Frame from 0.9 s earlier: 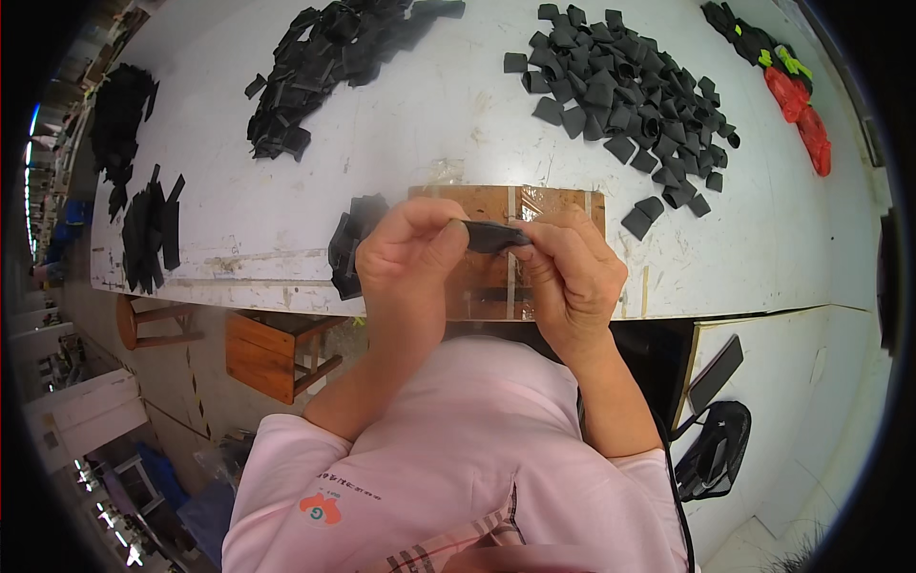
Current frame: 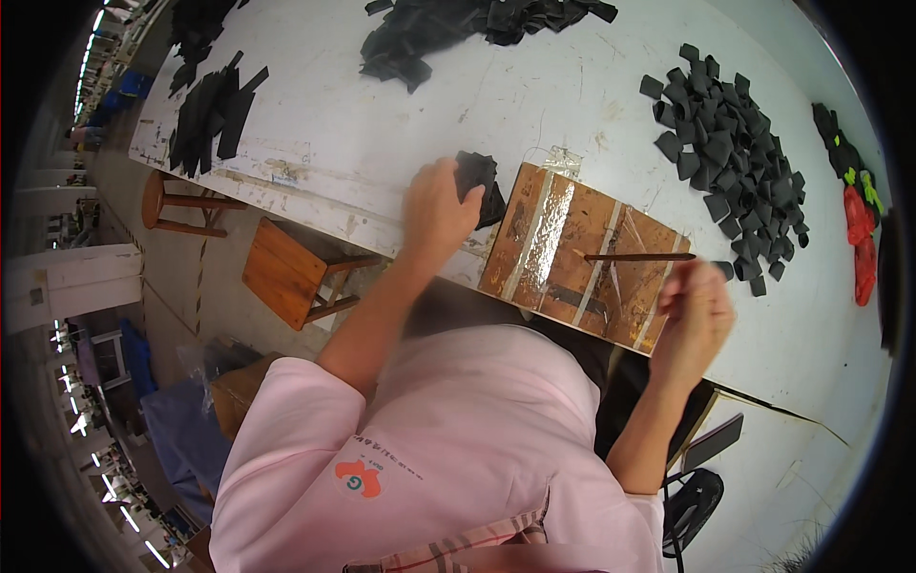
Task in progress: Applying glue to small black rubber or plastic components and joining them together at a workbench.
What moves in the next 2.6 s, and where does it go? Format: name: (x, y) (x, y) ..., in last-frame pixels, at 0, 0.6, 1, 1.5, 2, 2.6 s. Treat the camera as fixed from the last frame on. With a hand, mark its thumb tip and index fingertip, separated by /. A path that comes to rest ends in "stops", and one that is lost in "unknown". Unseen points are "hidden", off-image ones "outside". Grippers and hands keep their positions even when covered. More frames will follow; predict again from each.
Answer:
small black fabric sleeve piece: hidden (484, 149) (619, 270) (634, 266) (633, 266) (627, 284)
left hand: (471, 188)/(455, 170) (473, 163)/(471, 160) (602, 286)/(607, 279) (622, 281)/(624, 266) (619, 282)/(620, 275) (601, 278)/(611, 265)
right hand: (704, 265)/(678, 262) (584, 286)/(587, 283) (613, 297)/(631, 284) (637, 290)/(650, 283) (635, 294)/(652, 282) (651, 287)/(639, 290)

